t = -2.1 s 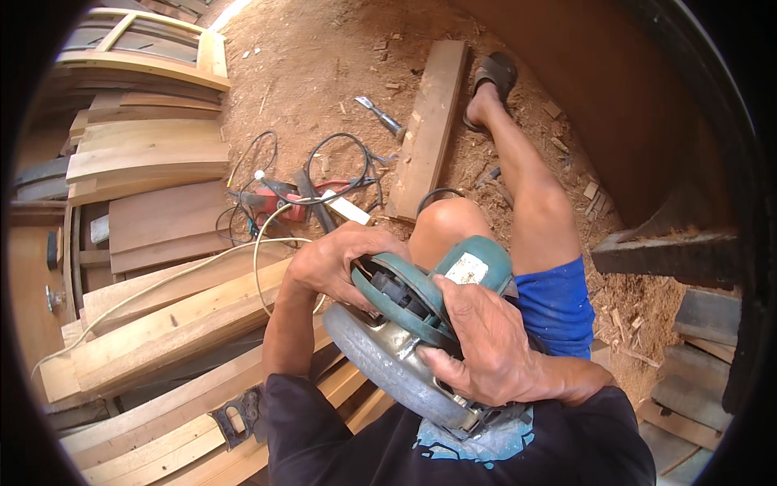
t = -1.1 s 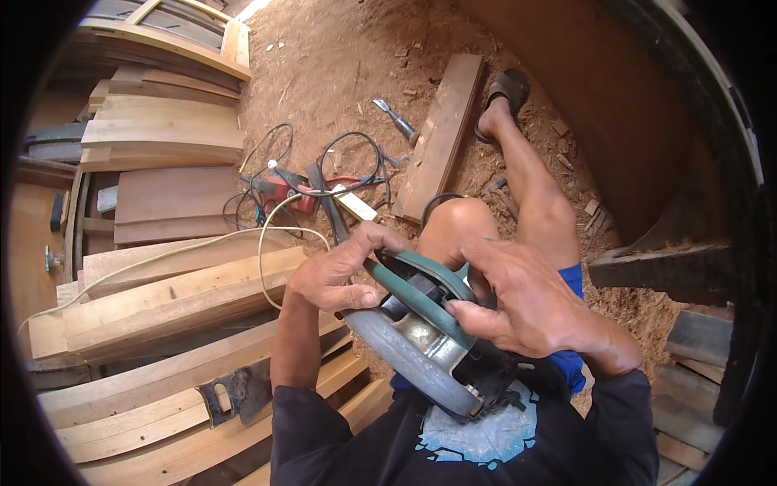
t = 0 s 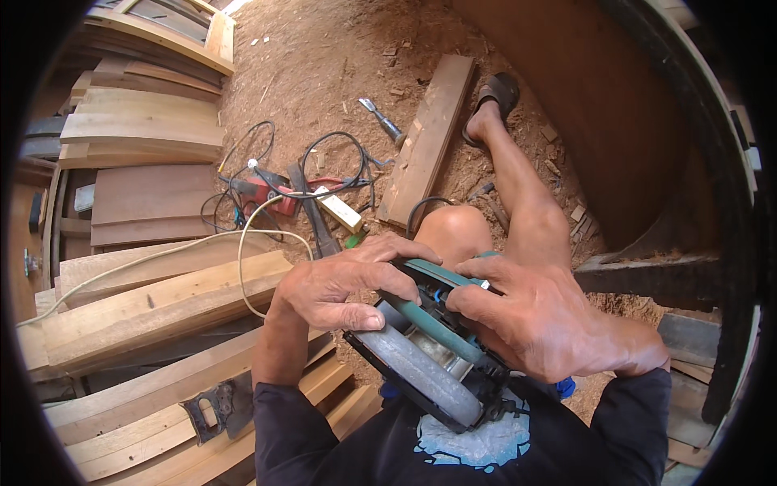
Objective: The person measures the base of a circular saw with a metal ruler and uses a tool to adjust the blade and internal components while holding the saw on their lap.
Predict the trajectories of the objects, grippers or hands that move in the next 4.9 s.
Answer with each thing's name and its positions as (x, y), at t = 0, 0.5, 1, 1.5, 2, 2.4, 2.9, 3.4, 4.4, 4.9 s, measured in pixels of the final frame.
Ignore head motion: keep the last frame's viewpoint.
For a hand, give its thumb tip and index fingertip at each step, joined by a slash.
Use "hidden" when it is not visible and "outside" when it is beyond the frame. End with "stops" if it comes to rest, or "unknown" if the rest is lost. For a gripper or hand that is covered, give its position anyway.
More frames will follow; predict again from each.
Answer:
teal circular saw: (435, 340) (430, 339) (423, 338) (424, 337) (426, 334) (463, 325) (472, 320) (475, 320) (476, 320) (481, 317)
left hand: (379, 329)/(414, 304) (372, 335)/(415, 301) (407, 285)/(391, 276) (430, 315)/(448, 274) (438, 313)/(457, 272) (484, 316)/(508, 273) (489, 316)/(485, 280) (484, 325)/(498, 285) (492, 298)/(506, 275) (501, 310)/(504, 276)
right hand: (479, 333)/(462, 309) (481, 335)/(461, 313) (464, 332)/(462, 291) (461, 323)/(476, 278) (460, 314)/(479, 279) (517, 314)/(517, 264) (503, 331)/(509, 289) (512, 323)/(521, 288) (519, 310)/(528, 275) (517, 306)/(536, 275)

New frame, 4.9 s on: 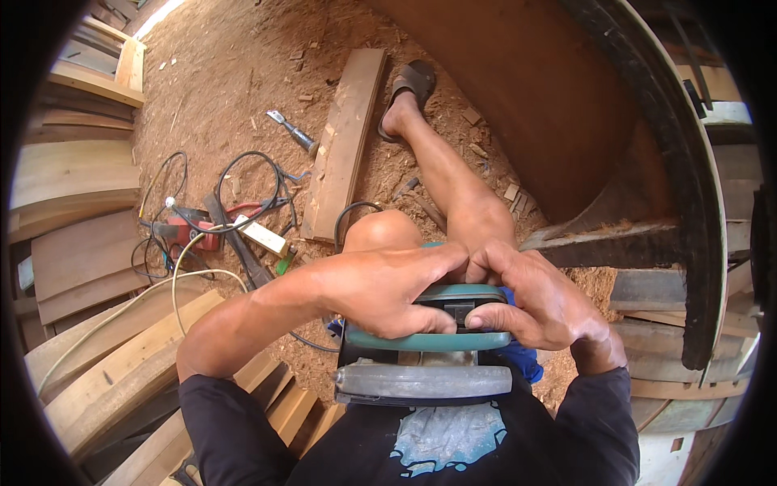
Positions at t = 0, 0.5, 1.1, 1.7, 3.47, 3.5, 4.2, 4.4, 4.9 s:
teal circular saw: (429, 341) (420, 347) (420, 351) stops
left hand: (449, 331)/(445, 292) (422, 349)/(422, 312) (402, 352)/(421, 314) (393, 370)/(409, 310) (423, 350)/(433, 308) (424, 351)/(433, 309) (414, 355)/(432, 304) (409, 349)/(426, 304) (419, 350)/(432, 307)
right hand: (465, 324)/(480, 286) (478, 338)/(464, 296) (448, 337)/(449, 299) (436, 346)/(448, 283) (441, 338)/(456, 306) (442, 337)/(457, 306) (435, 347)/(452, 307) (436, 347)/(453, 307) (431, 341)/(455, 302)

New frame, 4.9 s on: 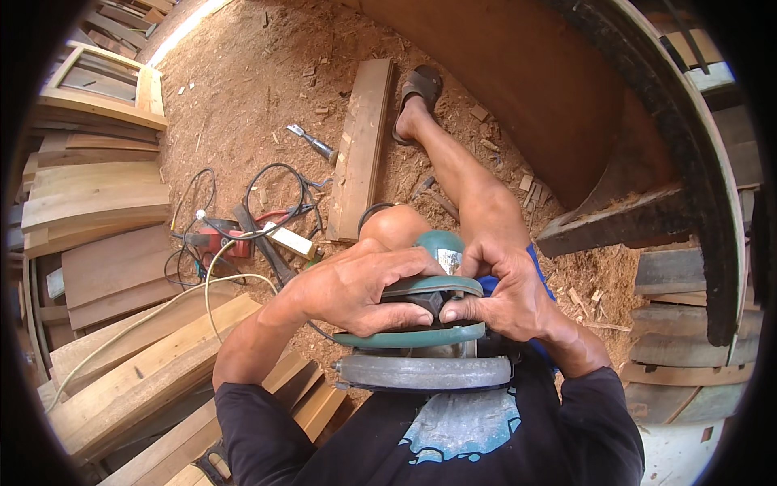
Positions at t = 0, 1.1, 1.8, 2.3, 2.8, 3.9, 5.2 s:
teal circular saw: (427, 330) (431, 329) (427, 331) (426, 331) (426, 336) (429, 337) (474, 323)
left hand: (427, 324)/(439, 284) (422, 317)/(435, 281) (419, 322)/(433, 290) (420, 336)/(433, 302) (418, 327)/(433, 298) (425, 337)/(432, 297) (481, 297)/(476, 265)
right hand: (440, 317)/(462, 279) (453, 310)/(455, 266) (462, 326)/(456, 281) (458, 339)/(453, 292) (454, 333)/(455, 285) (461, 323)/(457, 283) (521, 316)/(513, 284)

